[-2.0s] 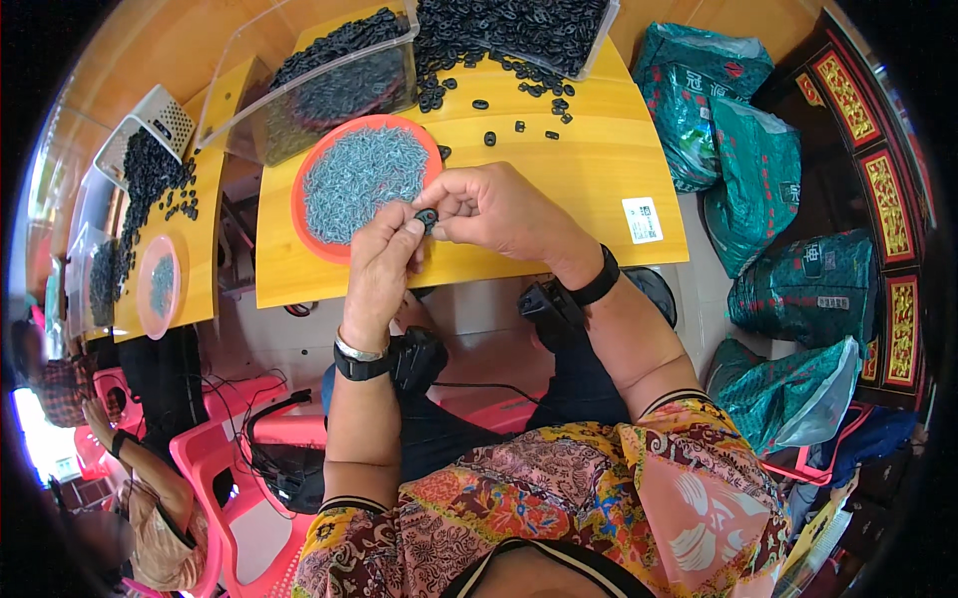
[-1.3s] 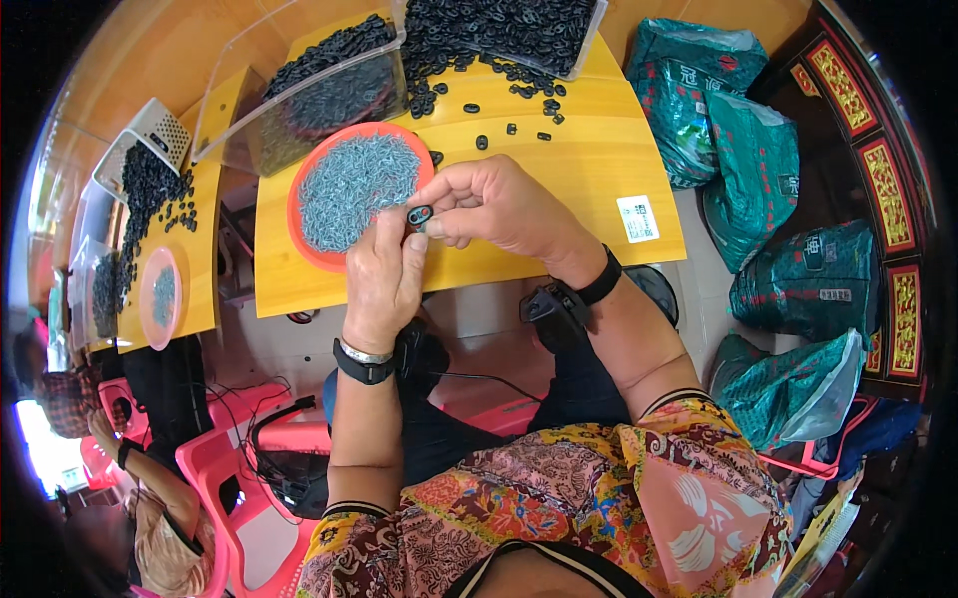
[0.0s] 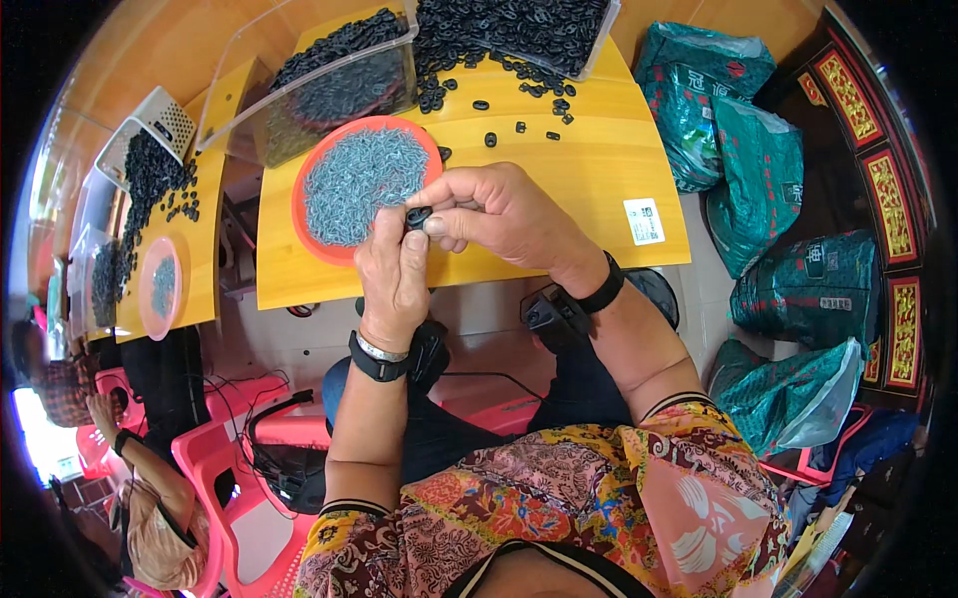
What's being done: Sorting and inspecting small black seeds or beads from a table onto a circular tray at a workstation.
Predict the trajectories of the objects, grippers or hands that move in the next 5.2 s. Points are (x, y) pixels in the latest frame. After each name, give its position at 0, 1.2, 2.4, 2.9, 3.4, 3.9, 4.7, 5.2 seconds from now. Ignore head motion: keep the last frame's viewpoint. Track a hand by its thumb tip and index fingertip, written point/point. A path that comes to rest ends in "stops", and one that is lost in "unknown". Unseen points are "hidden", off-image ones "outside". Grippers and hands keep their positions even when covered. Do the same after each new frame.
small black plastic insert: hidden (536, 220) hidden (407, 194) (385, 201) (364, 208) (356, 207) (342, 208)
left hand: (418, 229)/(416, 221) (371, 206)/(381, 214) (382, 200)/(391, 212) (401, 207)/(414, 214) (404, 213)/(416, 222) (355, 207)/(368, 211) (346, 205)/(359, 212) (336, 205)/(348, 210)
right hand: (431, 225)/(412, 211) (367, 26)/outside (543, 205)/(553, 196) (422, 187)/(415, 182) (416, 211)/(404, 213) (500, 122)/(497, 115) (391, 205)/(397, 201) (386, 198)/(384, 193)

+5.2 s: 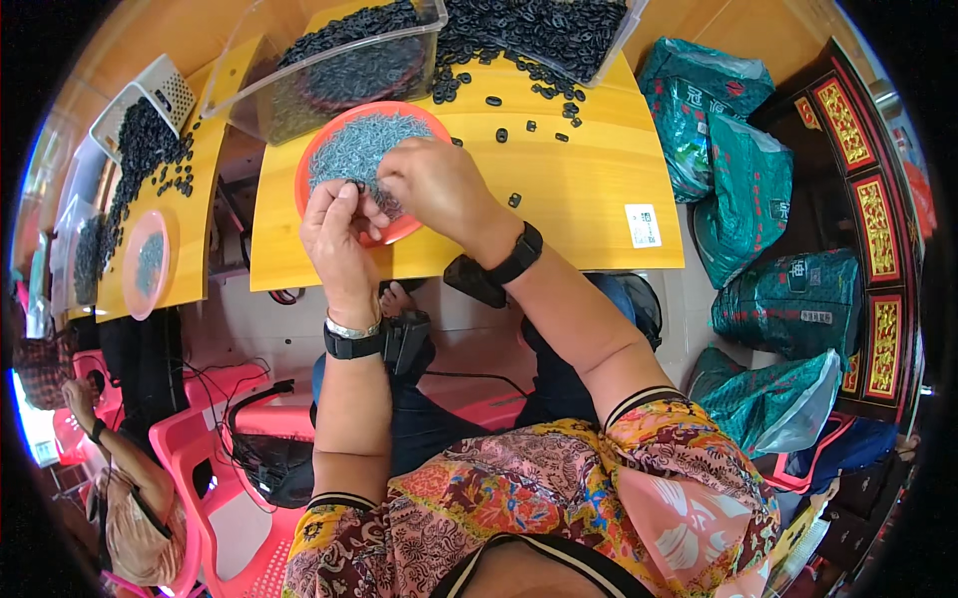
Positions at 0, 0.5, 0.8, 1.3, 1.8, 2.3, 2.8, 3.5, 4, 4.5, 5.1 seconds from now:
black oval plastic shell: (501, 135) (501, 135) (501, 135) (501, 135) (501, 135) (501, 135) (502, 137) (502, 139) (447, 155) (403, 182) (396, 185)
small black plastic insert: (359, 187) (385, 186) (392, 187) (404, 189) (405, 192) (406, 193) (395, 192) (385, 187) stops
tiny metal spring: hidden (402, 158) (410, 160) (410, 182) (410, 184) (409, 186) hidden hidden hidden hidden hidden
left hand: (346, 186)/(358, 192) (379, 186)/(389, 195) (391, 190)/(400, 197) (404, 196)/(412, 205) (404, 199)/(411, 207) (405, 200)/(416, 208) (391, 193)/(402, 203) (375, 190)/(386, 196) stops
right hand: (393, 184)/(392, 179) (408, 158)/(400, 160) (416, 156)/(414, 167) (421, 176)/(427, 172) (433, 168)/(442, 164) (417, 184)/(428, 180) (446, 154)/(444, 151) (510, 141)/(507, 134) (456, 162)/(445, 147) (416, 186)/(402, 173) (414, 192)/(401, 180)

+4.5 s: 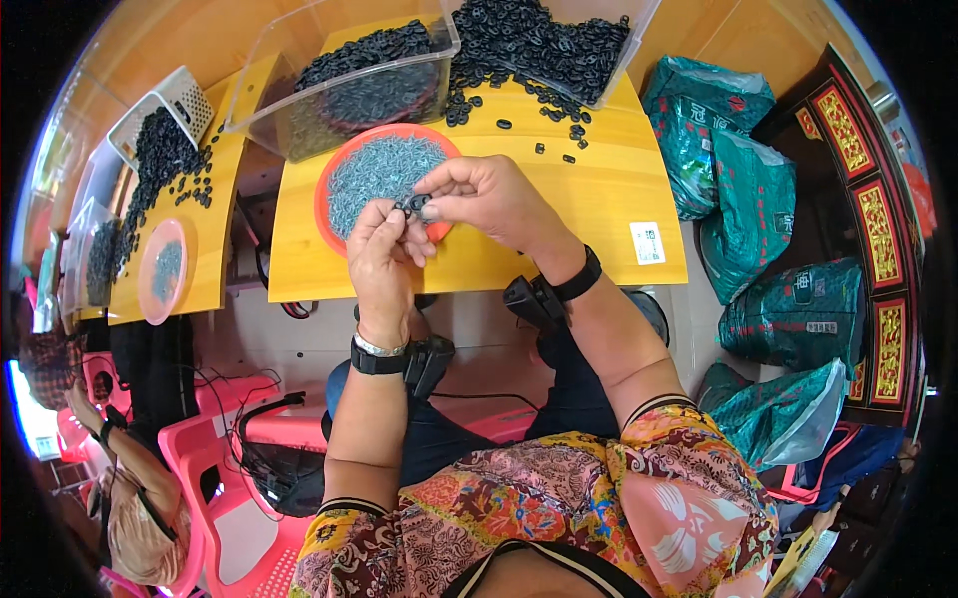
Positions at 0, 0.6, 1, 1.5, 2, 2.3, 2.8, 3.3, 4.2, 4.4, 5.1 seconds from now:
left hand: (392, 211)/(405, 216) (393, 212)/(405, 216) (406, 213)/(414, 217) (410, 213)/(418, 223) stops

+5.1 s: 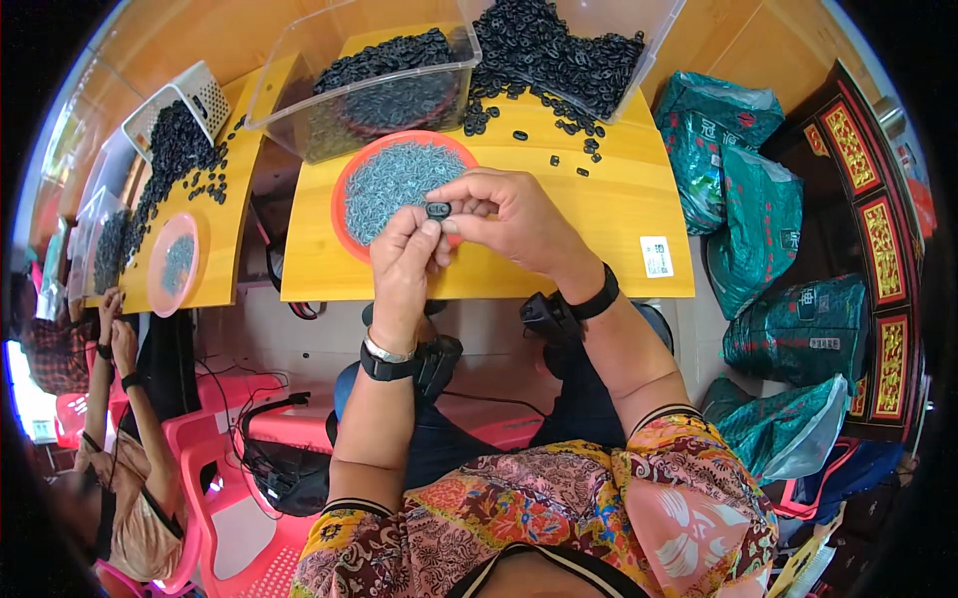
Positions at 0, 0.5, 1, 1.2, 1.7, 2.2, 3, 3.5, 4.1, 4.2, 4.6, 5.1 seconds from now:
black oval plastic shell: (437, 209) (434, 218) (427, 228) (429, 228) hidden hidden hidden hidden hidden hidden hidden hidden
small black plastic insert: hidden hidden hidden hidden (540, 229) (540, 229) (523, 214) (414, 203) (385, 204) (383, 205) (398, 204) (421, 210)
tiny metal spring: hidden hidden hidden hidden hidden hidden hidden hidden hidden hidden (429, 184) (433, 215)
left hand: (430, 225)/(437, 235) (436, 228)/(427, 212) (427, 234)/(420, 222) (425, 232)/(422, 221) (385, 212)/(399, 223) (381, 204)/(392, 215) (415, 208)/(421, 216) (414, 206)/(427, 210) (382, 202)/(387, 205) (379, 203)/(384, 205) (396, 204)/(400, 208) (419, 211)/(425, 212)
right hand: (449, 227)/(433, 208) (449, 230)/(426, 205) (445, 237)/(421, 218) (443, 234)/(421, 220) (433, 72)/(424, 43) (547, 168)/(543, 157) (528, 213)/(528, 207) (429, 201)/(427, 199) (445, 201)/(445, 194) (441, 199)/(442, 194) (439, 187)/(435, 182) (452, 222)/(445, 220)

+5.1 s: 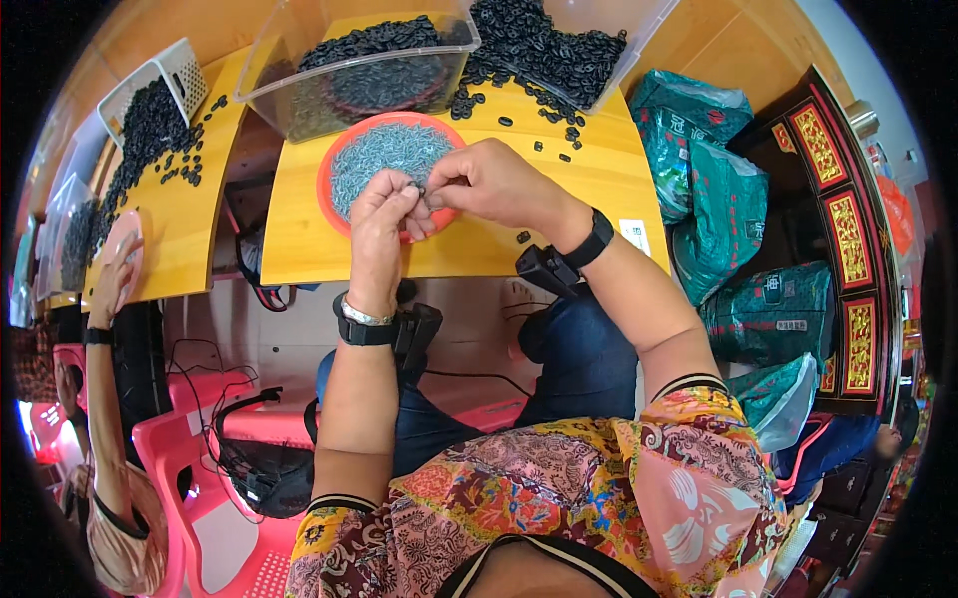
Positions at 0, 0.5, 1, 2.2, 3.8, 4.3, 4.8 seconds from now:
black oval plastic shell: hidden hidden hidden hidden hidden (481, 155) (455, 171)
tiny metal spring: (424, 194) (443, 166) (432, 186) hidden hidden hidden hidden
left hand: (410, 190)/(416, 191) (410, 193)/(418, 195) (419, 199)/(424, 200) (421, 205)/(430, 209) (398, 188)/(406, 193) (396, 187)/(403, 192) (404, 191)/(411, 194)
right hand: (443, 201)/(436, 199) (456, 166)/(451, 162) (447, 183)/(441, 181) (446, 194)/(440, 190) (483, 153)/(478, 154) (485, 157)/(481, 154) (464, 175)/(449, 158)

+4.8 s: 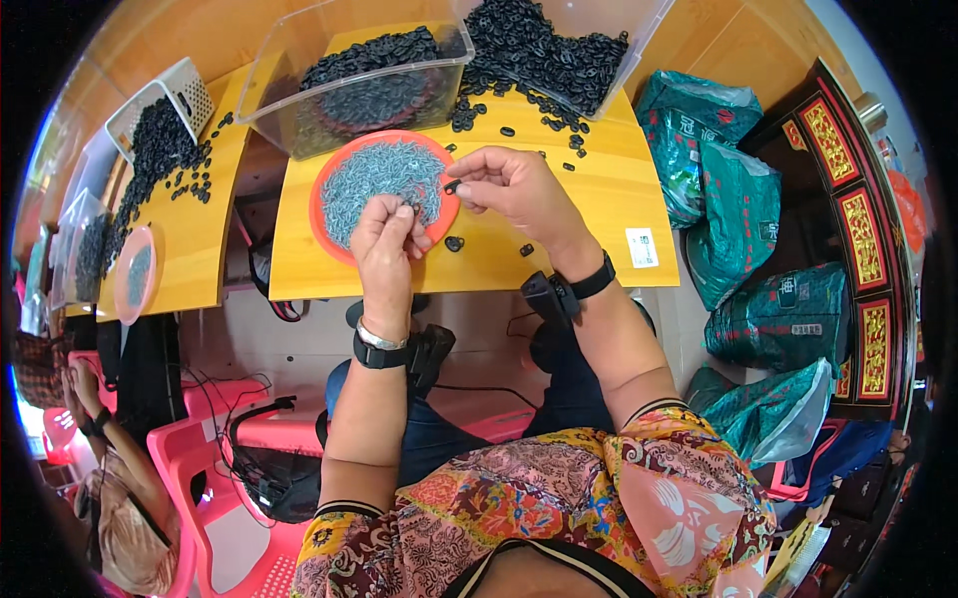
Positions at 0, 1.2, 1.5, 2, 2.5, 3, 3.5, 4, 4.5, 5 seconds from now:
small black plastic insert: (410, 206) (403, 208) (400, 207) (410, 210) (425, 215) (420, 213) (422, 216) (422, 214) (427, 217) (432, 217)
black oval plastic shell: (454, 244) (453, 241) (457, 227) (457, 194) (443, 215) (435, 214) (446, 209) (441, 209) (448, 200) (445, 207)
black oval plastic shell: (452, 185) (469, 166) stops
left hand: (403, 207)/(411, 210) (392, 208)/(403, 211) (389, 209)/(399, 211) (400, 212)/(409, 215) (415, 216)/(426, 217) (410, 214)/(422, 215) (410, 214)/(419, 215) (409, 215)/(420, 213) (417, 217)/(425, 219) (426, 221)/(433, 227)
right hand: (462, 189)/(446, 173) (459, 244)/(462, 232) (460, 231)/(463, 226) (460, 197)/(451, 196) (449, 225)/(429, 210) (445, 227)/(433, 213) (449, 212)/(433, 204) (447, 221)/(432, 204) (453, 209)/(439, 195) (454, 211)/(436, 200)

